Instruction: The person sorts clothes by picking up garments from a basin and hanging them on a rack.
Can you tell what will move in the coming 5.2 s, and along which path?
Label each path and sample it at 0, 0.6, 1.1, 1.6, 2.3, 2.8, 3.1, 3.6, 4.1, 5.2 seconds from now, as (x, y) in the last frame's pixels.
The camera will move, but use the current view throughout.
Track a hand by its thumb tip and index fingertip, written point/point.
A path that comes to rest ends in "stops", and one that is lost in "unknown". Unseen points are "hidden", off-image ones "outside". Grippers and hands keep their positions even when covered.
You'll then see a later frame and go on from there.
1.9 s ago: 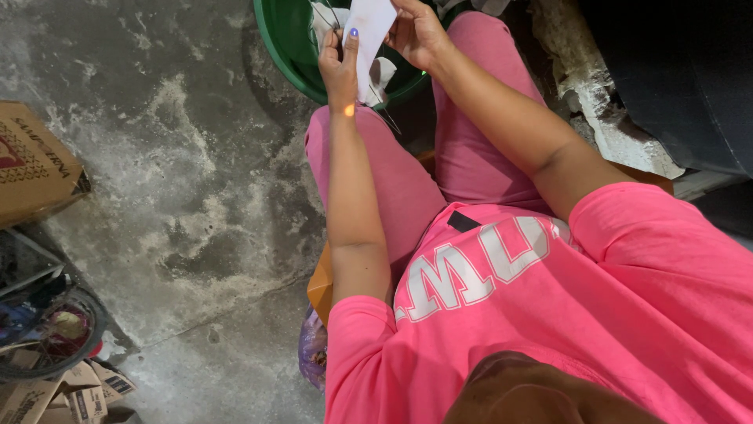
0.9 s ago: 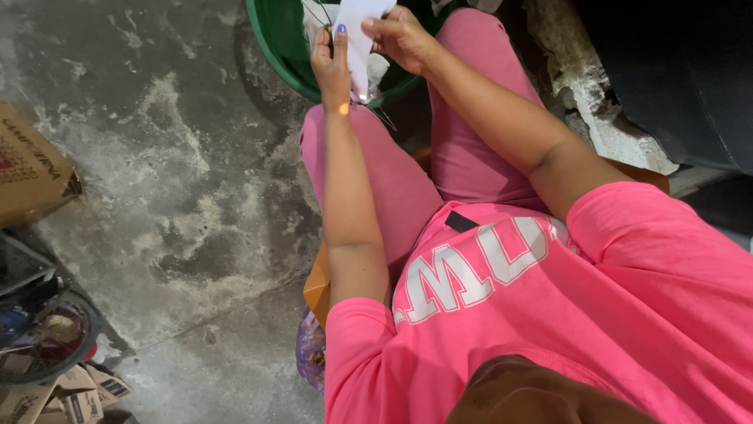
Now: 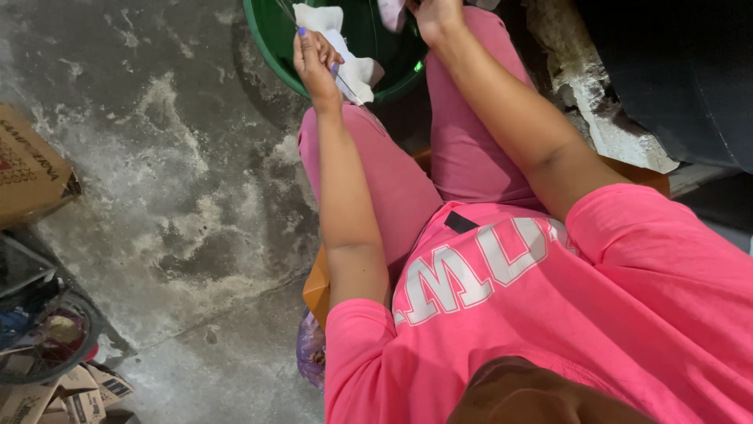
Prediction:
wire clothes hanger: (315, 49) (311, 26) (290, 24) (278, 31) (302, 20) (293, 32) (317, 35) (321, 36) (343, 28) (338, 34)
white sock with black logo: (384, 26) (403, 9) (385, 16) (385, 17) (399, 20) (398, 17) (389, 17) (372, 4) outside (352, 17)
white sock with black logo: (337, 47) (337, 29) (336, 23) (343, 51) (344, 44) (314, 16) hidden hidden hidden hidden
off-white sock: (318, 18) (316, 5) outside (337, 3) (341, 3) hidden hidden hidden outside (321, 14)
left hand: (300, 34)/(318, 49) (303, 34)/(320, 59) (280, 47)/(299, 72) (238, 64)/(268, 87) (282, 44)/(307, 66) outside/(260, 5) outside/(241, 2) (295, 14)/(311, 15) (360, 31)/(346, 6) (359, 33)/(345, 17)

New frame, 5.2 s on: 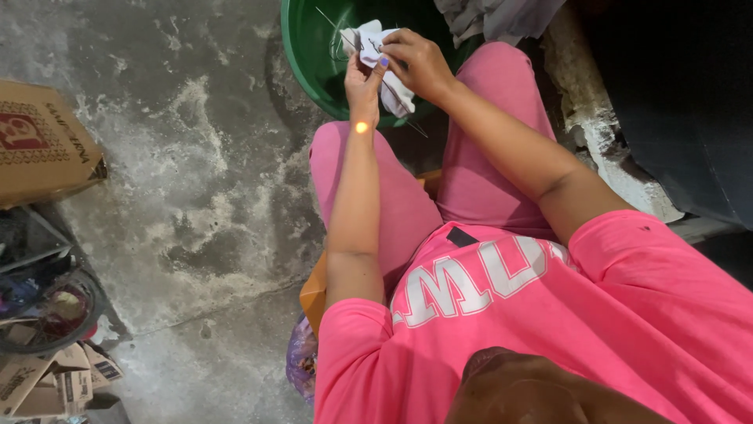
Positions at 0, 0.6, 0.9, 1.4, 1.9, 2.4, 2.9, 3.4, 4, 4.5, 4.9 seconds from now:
wire clothes hanger: (362, 59) (356, 63) (366, 68) (356, 59) (359, 69) (362, 63) (358, 61) (379, 51) (370, 72) (350, 63) (353, 64)
white sock with black logo: (376, 45) (379, 46) (387, 47) (388, 58) (383, 57) (393, 59) (393, 58) (411, 49) (374, 54) stops
off-white sock: (349, 40) (338, 58) (340, 50) (343, 35) (342, 66) (342, 55) (337, 75) (339, 37) (336, 73) (324, 70) (331, 70)
left hand: (382, 59)/(371, 44) (356, 60)/(358, 49) (364, 58)/(368, 46) (366, 56)/(372, 51) (365, 60)/(370, 49) (372, 55)/(374, 46) (370, 60)/(373, 47) (418, 72)/(403, 41) (369, 55)/(364, 45) (361, 57)/(355, 41) (376, 57)/(364, 42)
right hand: (385, 65)/(381, 49) (401, 34)/(394, 39) (411, 15)/(402, 21) (391, 49)/(395, 44) (395, 44)/(390, 43) (393, 40)/(385, 36) (396, 35)/(392, 32) (410, 21)/(402, 17) (392, 45)/(393, 35) (410, 21)/(409, 27) (395, 34)/(395, 40)

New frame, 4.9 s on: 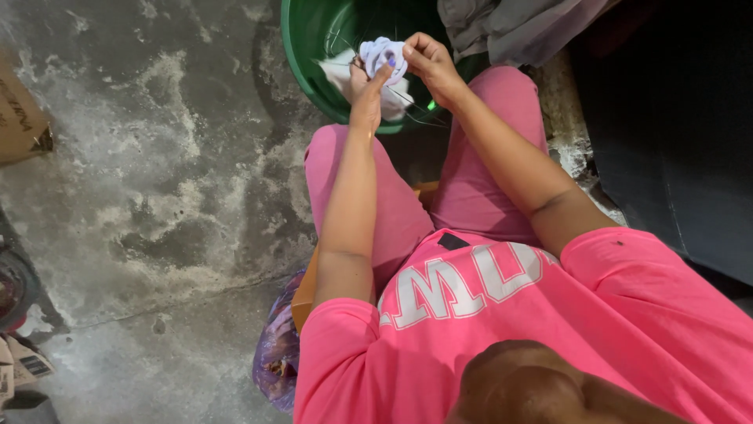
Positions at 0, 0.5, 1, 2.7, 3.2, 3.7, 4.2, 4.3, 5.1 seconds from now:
wire clothes hanger: (360, 68) (360, 71) (353, 73) (340, 81) (345, 78) (343, 80) (338, 76) (332, 78) (356, 77)
white sock with black logo: (384, 58) (396, 57) (376, 57) (389, 43) (394, 42) (398, 57) (383, 62) stops
off-white sock: (337, 71) (331, 79) (319, 83) (307, 81) (303, 87) (302, 85) (298, 87) (293, 89) (312, 83)
left hand: (385, 65)/(373, 47) (378, 68)/(373, 49) (374, 65)/(365, 51) (344, 55)/(339, 51) (328, 54)/(333, 55) (322, 52)/(332, 59) (328, 54)/(325, 47) (321, 55)/(318, 49) (355, 52)/(352, 41)
right hand: (409, 46)/(408, 52) (423, 28)/(423, 35) (407, 70)/(401, 61) (466, 13)/(453, 12) unknown

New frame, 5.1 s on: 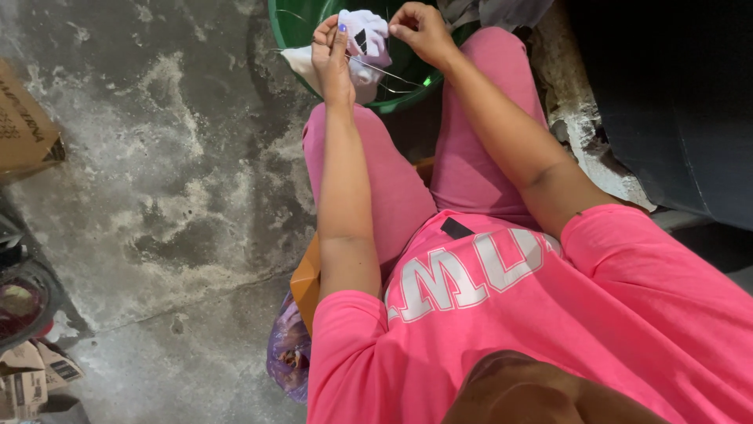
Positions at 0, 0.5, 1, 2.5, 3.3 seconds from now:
wire clothes hanger: (344, 54) (331, 56) (348, 54) (374, 5) (373, 5)
white sock with black logo: (365, 35) (373, 32) (418, 47) (344, 63) (382, 96)
off-white sock: (300, 64) (292, 58) (312, 26) hidden outside
left hand: (340, 28)/(336, 17) (329, 30)/(327, 21) (338, 23)/(349, 37) (379, 1)/(386, 17) (378, 3)/(391, 17)
right hand: (389, 35)/(390, 23) (400, 11)/(396, 17) outside/(415, 1) (367, 64)/(366, 52) (397, 14)/outside

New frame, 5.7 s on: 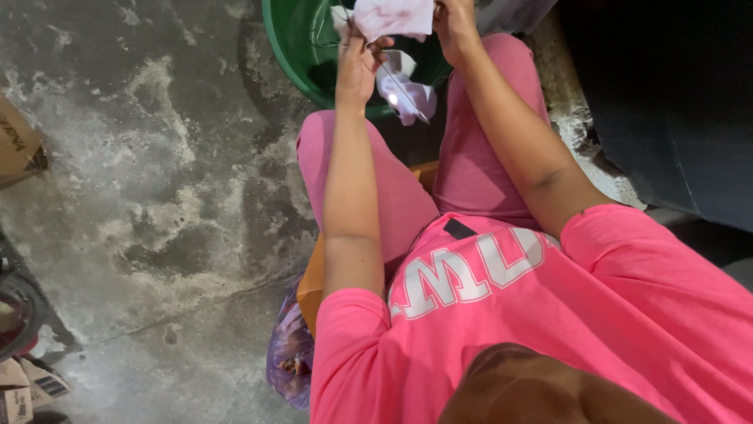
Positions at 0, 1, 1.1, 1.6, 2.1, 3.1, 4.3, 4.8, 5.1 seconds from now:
wire clothes hanger: (365, 45) (366, 36) (361, 36) (353, 42) (359, 34) (365, 35) (361, 33) (354, 40) (347, 42)
white sock with black logo: (407, 99) (408, 79) (404, 79) (402, 86) (395, 90) (403, 86) (401, 79) (401, 102) (390, 93)
white sock with black logo: (394, 16) (403, 28) (403, 29) (388, 42) (399, 22) (387, 19) (387, 21) (385, 38) (369, 28)
off-white sock: (341, 21) (331, 52) (326, 50) (321, 63) (324, 43) (332, 43) (326, 33) (334, 42) (312, 48)
left hand: (358, 27)/(365, 19) (400, 43)/(380, 13) (392, 41)/(376, 13) (372, 32)/(361, 16) (387, 34)/(381, 28) (394, 40)/(387, 32) (373, 36)/(377, 28) (379, 32)/(373, 31) (368, 33)/(359, 28)

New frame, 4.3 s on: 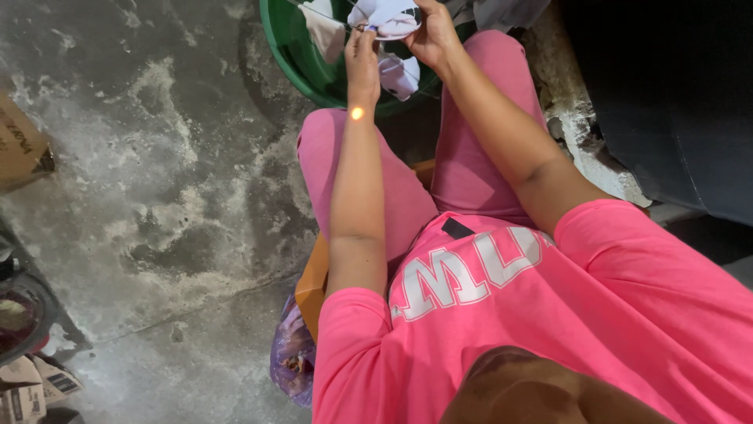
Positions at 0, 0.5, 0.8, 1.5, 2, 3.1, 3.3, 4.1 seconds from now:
wire clothes hanger: (359, 29) (352, 37) (345, 38) (349, 42) (373, 45) (345, 30) (363, 34) (350, 37)
white sock with black logo: (400, 75) (400, 99) (389, 90) (389, 94) (396, 91) (385, 84) (398, 80) (385, 97)
white sock with black logo: (385, 16) (383, 35) (367, 24) (373, 32) (393, 26) (372, 25) (384, 25) (382, 37)
off-white sock: (324, 29) (332, 39) (310, 45) (325, 33) (348, 17) (304, 41) (332, 27) (322, 59)
left hand: (371, 32)/(375, 24) (377, 28)/(372, 27) (366, 29)/(357, 24) (359, 27)/(353, 16) (383, 33)/(383, 16) (365, 30)/(360, 21) (380, 36)/(377, 23) (361, 25)/(366, 25)
right hand: outside (391, 15)/(391, 16) (378, 43)/(378, 25) (384, 39)/(377, 36) (400, 8)/(394, 11) (385, 38)/(384, 13) (402, 25)/(399, 7) (391, 37)/(383, 31)

